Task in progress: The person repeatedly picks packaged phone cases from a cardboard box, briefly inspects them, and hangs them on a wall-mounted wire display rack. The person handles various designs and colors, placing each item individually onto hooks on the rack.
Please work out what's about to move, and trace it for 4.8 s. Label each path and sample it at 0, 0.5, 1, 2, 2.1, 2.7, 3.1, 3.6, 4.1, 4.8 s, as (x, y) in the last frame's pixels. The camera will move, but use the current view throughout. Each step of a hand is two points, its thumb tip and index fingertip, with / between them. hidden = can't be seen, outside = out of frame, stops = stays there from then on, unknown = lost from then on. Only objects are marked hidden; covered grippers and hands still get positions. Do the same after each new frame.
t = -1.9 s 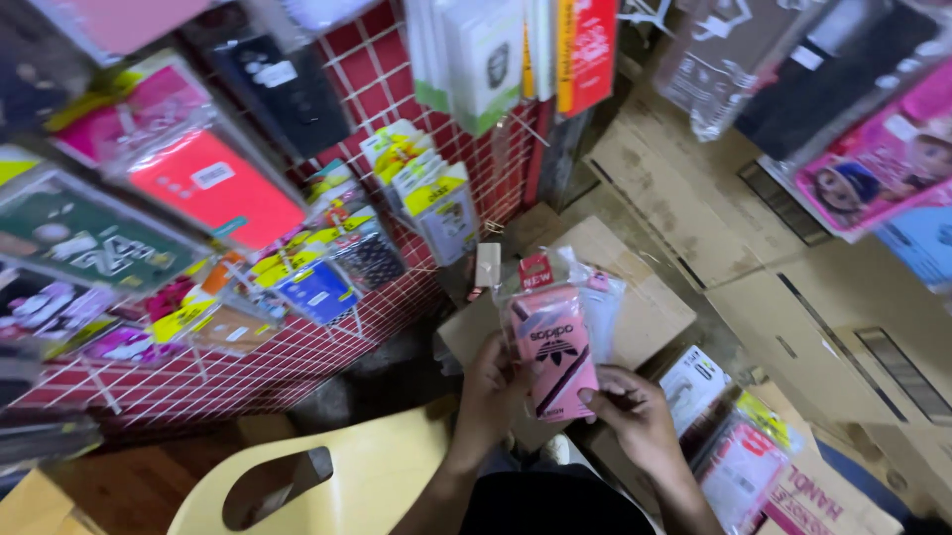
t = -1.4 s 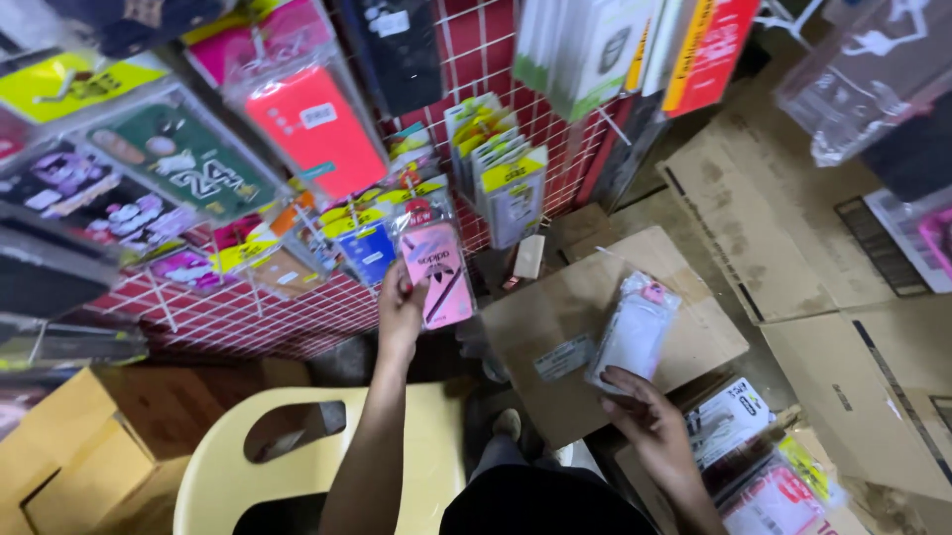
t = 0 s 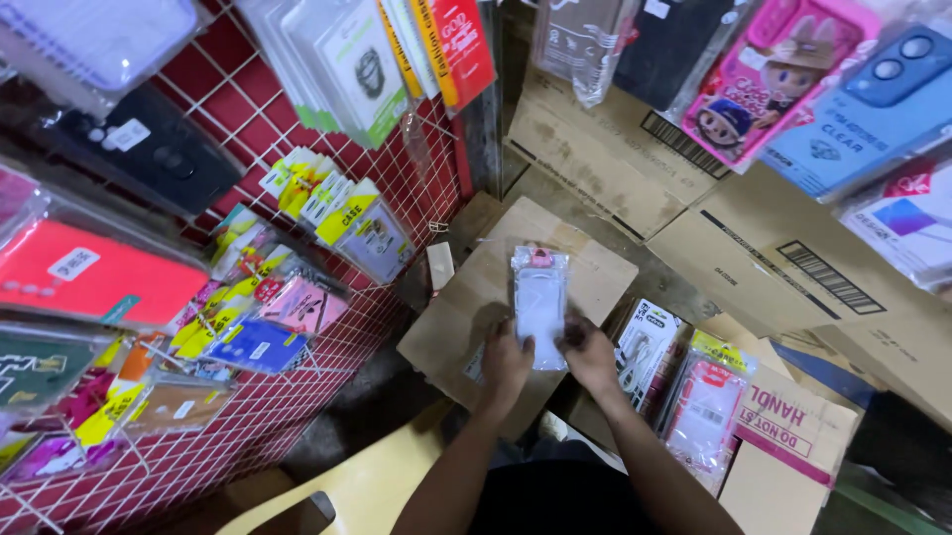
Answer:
clear phone case with magnetic ring: (538, 308) (542, 317) (525, 301) (409, 339) (344, 360) (269, 382) (260, 356) (260, 344) stops
left hand: (533, 339)/(515, 322) (530, 358)/(514, 334) (547, 360)/(523, 327) (426, 367)/(410, 343) (372, 381)/(352, 360) (286, 388)/(273, 377) (282, 370)/(263, 366) (277, 369)/(260, 369) (472, 354)/(468, 339) (527, 339)/(517, 327)
right hand: (557, 341)/(565, 321) (567, 353)/(562, 333) (544, 379)/(549, 339) (522, 381)/(511, 352) (523, 382)/(509, 355) (535, 380)/(519, 361) (555, 382)/(544, 362) (560, 385)/(550, 365) (571, 346)/(575, 321) (560, 338)/(560, 334)

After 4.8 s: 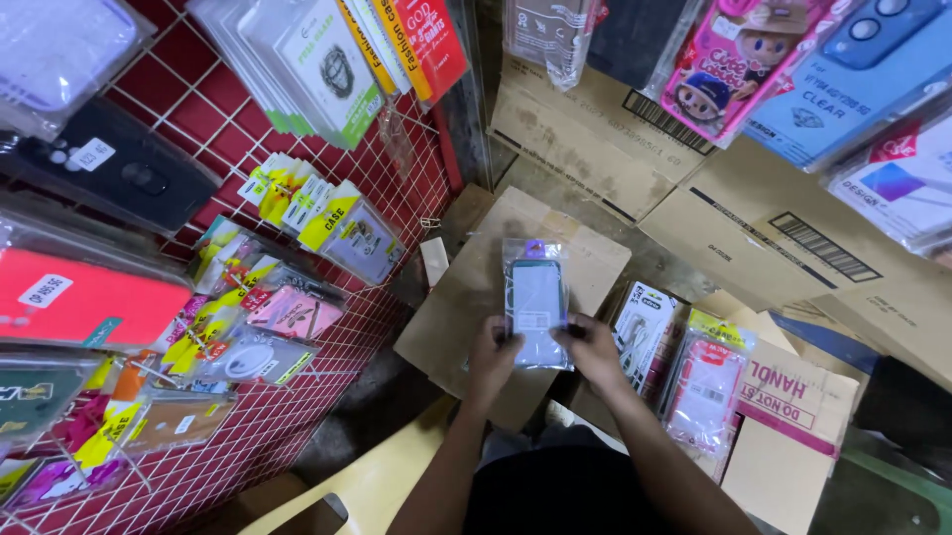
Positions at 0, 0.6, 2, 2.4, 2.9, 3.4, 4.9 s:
dark green phone case: (535, 305) (534, 301) (484, 305) (425, 276) (384, 117) (366, 93) (344, 88)
gray cartoon-print phone case: hidden hidden (517, 305) (517, 305) (517, 305) (517, 305) (546, 310)
left hand: (522, 336)/(511, 324) (509, 339)/(466, 317) (486, 357)/(477, 335) (436, 331)/(419, 307) (400, 182)/(383, 164) (386, 151)/(370, 137) (532, 342)/(519, 328)
right hand: (554, 332)/(554, 329) (558, 341)/(555, 323) (539, 352)/(538, 334) (545, 343)/(537, 315) (574, 346)/(566, 322) (591, 347)/(587, 325) (563, 345)/(561, 328)

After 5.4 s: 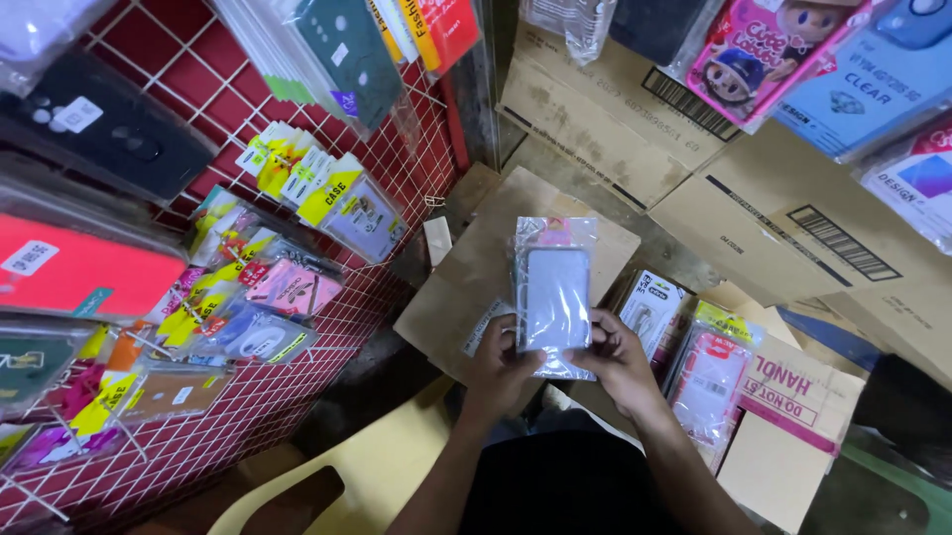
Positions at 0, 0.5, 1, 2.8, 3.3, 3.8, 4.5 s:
gray cartoon-print phone case: (555, 299) (548, 298) (524, 283) (379, 75) (350, 49) stops
teal patterned phone case: hidden (525, 287) (525, 287) (525, 287) (525, 287) (536, 286) (552, 297)
left hand: (542, 355)/(526, 320) (559, 361)/(531, 326) (521, 347)/(517, 330) (403, 132)/(386, 123) (458, 249)/(445, 225) (535, 326)/(505, 298) (531, 347)/(531, 326)
right hand: (567, 356)/(569, 319) (561, 352)/(553, 322) (556, 351)/(549, 332) unknown

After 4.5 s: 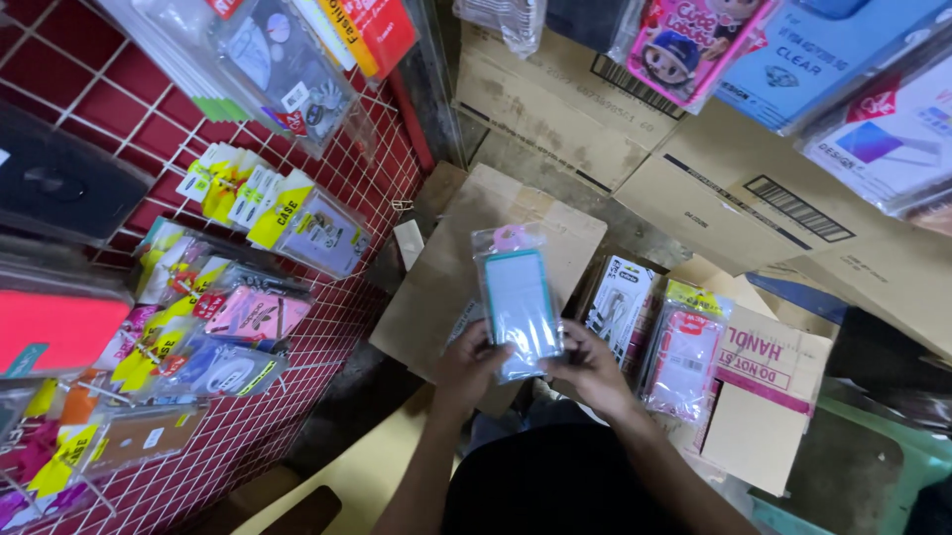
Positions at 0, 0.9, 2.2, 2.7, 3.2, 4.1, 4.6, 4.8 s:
teal patterned phone case: (519, 305) (521, 288) (369, 23) outside (361, 17) stops
white cable pack with black lettering: (619, 308) (619, 308) (619, 308) (619, 308) (619, 308) (624, 310) (588, 303) (550, 311)
left hand: (508, 351)/(506, 328) (549, 364)/(518, 333) (396, 115)/(386, 94) (386, 71)/(377, 54) (407, 145)/(378, 120) (603, 352)/(578, 313) (584, 356)/(550, 320) (565, 372)/(529, 335)
right hand: (543, 368)/(544, 329) (525, 391)/(536, 331) unknown

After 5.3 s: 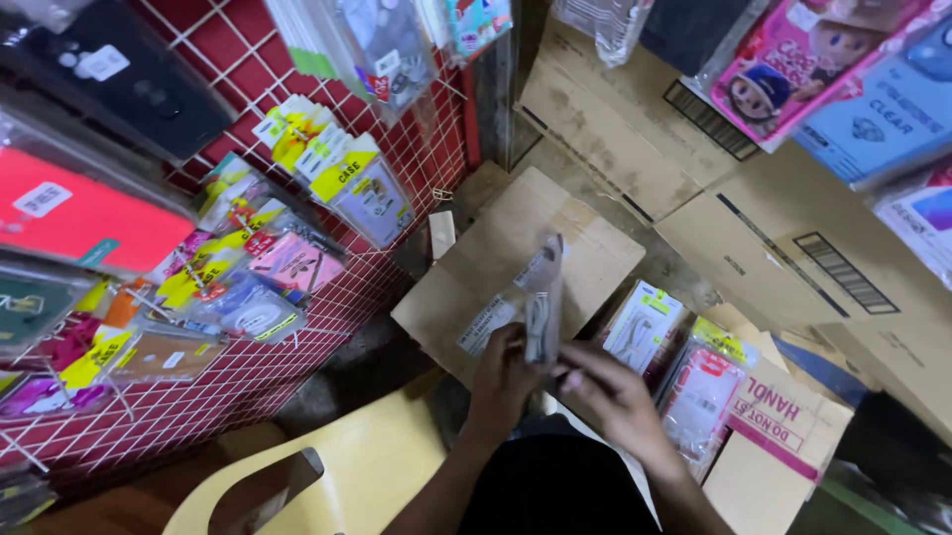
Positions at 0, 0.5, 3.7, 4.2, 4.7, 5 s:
white cable pack with black lettering: (544, 305) (534, 326) outside outside outside hidden
left hand: (544, 366)/(524, 331) (512, 354)/(536, 329) outside outside outside (601, 244)/(597, 225)
right hand: (569, 379)/(562, 351) (546, 403)/(548, 361) unknown

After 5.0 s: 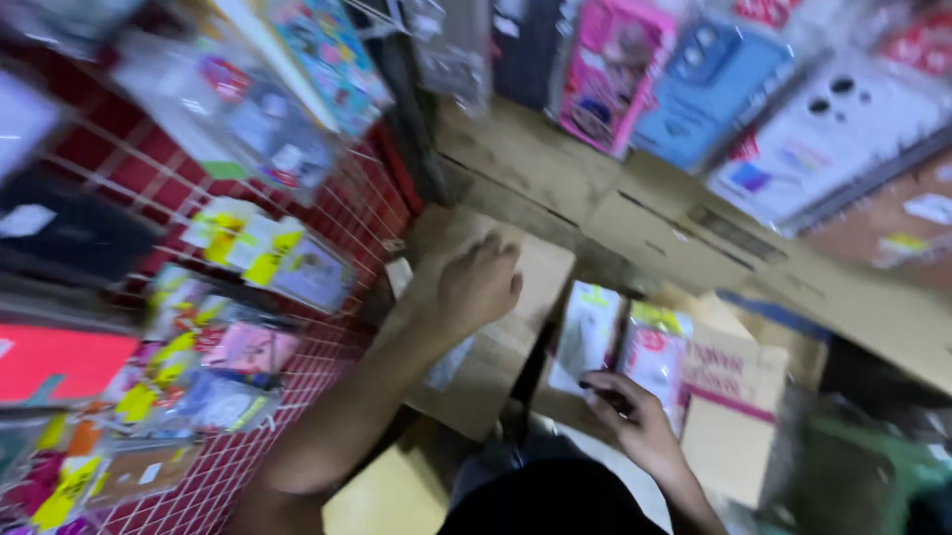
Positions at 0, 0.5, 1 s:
white cable pack with green label: (586, 337) (594, 346) (582, 360)
left hand: (516, 276)/(509, 259) (607, 374)/(574, 344) (589, 399)/(562, 377)
right hand: (592, 400)/(586, 381) (598, 437)/(596, 416) (606, 384)/(595, 371)

